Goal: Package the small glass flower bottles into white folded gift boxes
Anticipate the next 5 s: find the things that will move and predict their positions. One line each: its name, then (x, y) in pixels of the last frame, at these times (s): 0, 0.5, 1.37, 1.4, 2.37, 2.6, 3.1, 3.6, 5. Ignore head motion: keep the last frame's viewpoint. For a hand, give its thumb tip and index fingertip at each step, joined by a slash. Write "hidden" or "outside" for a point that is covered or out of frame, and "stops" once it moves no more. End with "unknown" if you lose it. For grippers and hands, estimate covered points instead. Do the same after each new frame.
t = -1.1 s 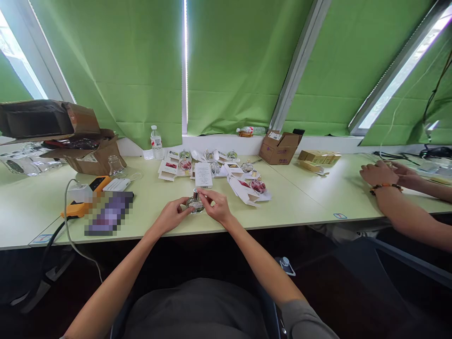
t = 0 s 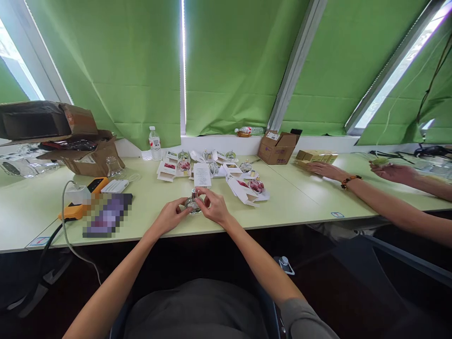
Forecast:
small glass flower bottle with silver cap: (193, 203) (194, 203) (196, 204) (196, 204) (215, 191) (218, 186) stops
white folded gift box with printed text: (202, 174) (202, 174) (202, 174) (202, 174) (202, 174) (202, 174) (201, 169) (198, 170) (187, 191)
left hand: (193, 207)/(193, 204) (192, 208)/(192, 199) (191, 207)/(192, 200) (191, 207)/(192, 200) (191, 208)/(192, 203) (191, 208)/(193, 204) (190, 208)/(193, 205) (191, 208)/(192, 205) (184, 199)/(177, 183)
right hand: (198, 201)/(196, 188) (197, 202)/(197, 187) (195, 203)/(193, 188) (195, 203)/(193, 188) (216, 189)/(216, 176) (204, 195)/(201, 188) (190, 182)/(198, 169) (190, 179)/(200, 164) (199, 198)/(199, 189)

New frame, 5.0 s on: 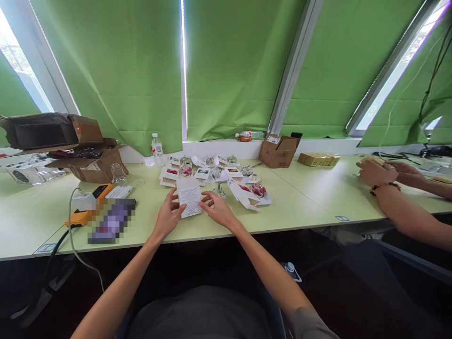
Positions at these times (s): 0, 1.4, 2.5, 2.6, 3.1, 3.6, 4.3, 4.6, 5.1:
left hand: (186, 204)/(179, 188) (187, 208)/(185, 200) (185, 207)/(186, 196) (186, 207)/(187, 195) (191, 208)/(191, 196) (189, 205)/(190, 195) (189, 205)/(186, 191) (188, 204)/(185, 190) (189, 207)/(182, 187)
right hand: (201, 203)/(201, 194) (202, 208)/(196, 205) (202, 207)/(198, 200) (202, 206)/(198, 198) (206, 201)/(200, 200) (206, 200)/(201, 199) (205, 201)/(200, 191) stops

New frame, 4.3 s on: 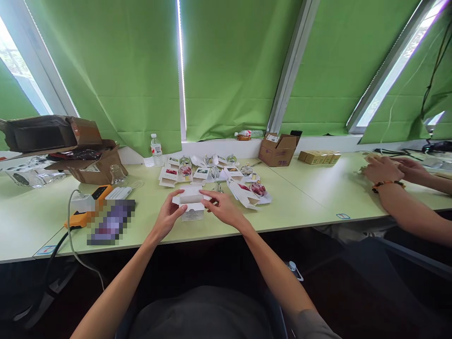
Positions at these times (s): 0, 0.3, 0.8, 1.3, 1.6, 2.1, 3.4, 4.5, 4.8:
left hand: (187, 205)/(185, 191) (186, 204)/(184, 191) (187, 207)/(180, 188) (195, 213)/(194, 203) stops
right hand: (203, 201)/(198, 191) (203, 200)/(198, 191) (203, 201)/(199, 189) (205, 199)/(200, 187) (211, 195)/(207, 186) (226, 182)/(223, 176) (218, 197)/(217, 189) (217, 200)/(221, 199) (217, 196)/(221, 197)

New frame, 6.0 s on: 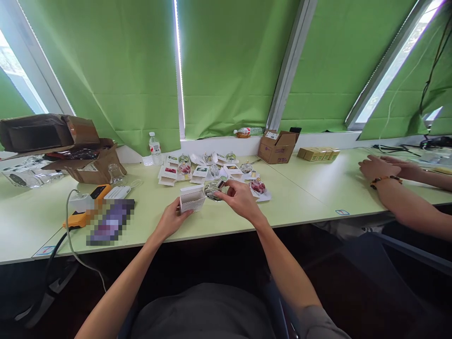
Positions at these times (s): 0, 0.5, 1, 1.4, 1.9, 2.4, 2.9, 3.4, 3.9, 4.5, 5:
small glass flower bottle with silver cap: (213, 189) (212, 189) (202, 193) (203, 194) (198, 198) (197, 201) (195, 204) (193, 207) (192, 209) stops
right hand: (215, 192)/(222, 193) (216, 192)/(226, 196) (208, 200)/(208, 186) (209, 199)/(209, 188) (206, 204)/(203, 193) (206, 208)/(201, 198) (206, 211)/(201, 203) (205, 213)/(199, 206) (202, 215)/(194, 207) stops

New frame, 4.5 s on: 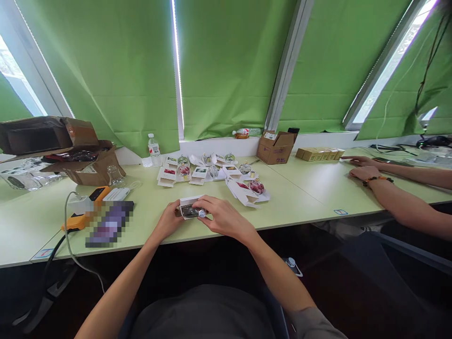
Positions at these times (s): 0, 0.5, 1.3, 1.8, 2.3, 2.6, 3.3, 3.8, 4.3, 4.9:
left hand: (189, 215)/(190, 206) (189, 215)/(190, 207) (191, 215)/(192, 205) (191, 215)/(192, 206) (190, 216)/(190, 209) (191, 217)/(191, 209) (191, 216)/(192, 208) (193, 212)/(194, 203) (191, 209)/(193, 202) (186, 203)/(190, 199)
right hand: (201, 216)/(193, 210) (201, 216)/(191, 210) (198, 218)/(193, 211) (197, 214)/(193, 211) (195, 215)/(193, 216) (196, 215)/(193, 216) (195, 218)/(192, 215) (200, 208)/(195, 206) (204, 205)/(203, 187) (199, 203)/(199, 199)

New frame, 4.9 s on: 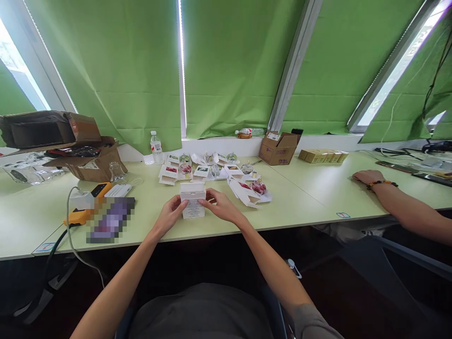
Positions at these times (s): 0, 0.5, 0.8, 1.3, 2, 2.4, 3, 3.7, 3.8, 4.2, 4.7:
left hand: (188, 202)/(192, 197) (185, 201)/(190, 199) (184, 200)/(189, 201) (184, 200)/(187, 205) (184, 200)/(187, 206) (187, 203)/(184, 192) (189, 208)/(190, 193) (189, 207)/(191, 194) stops
right hand: (201, 202)/(201, 198) (199, 199)/(200, 203) (199, 199)/(200, 204) (200, 197)/(205, 206) (199, 197)/(200, 204) (199, 197)/(199, 204) (199, 196)/(198, 204) (200, 195)/(200, 205) stops

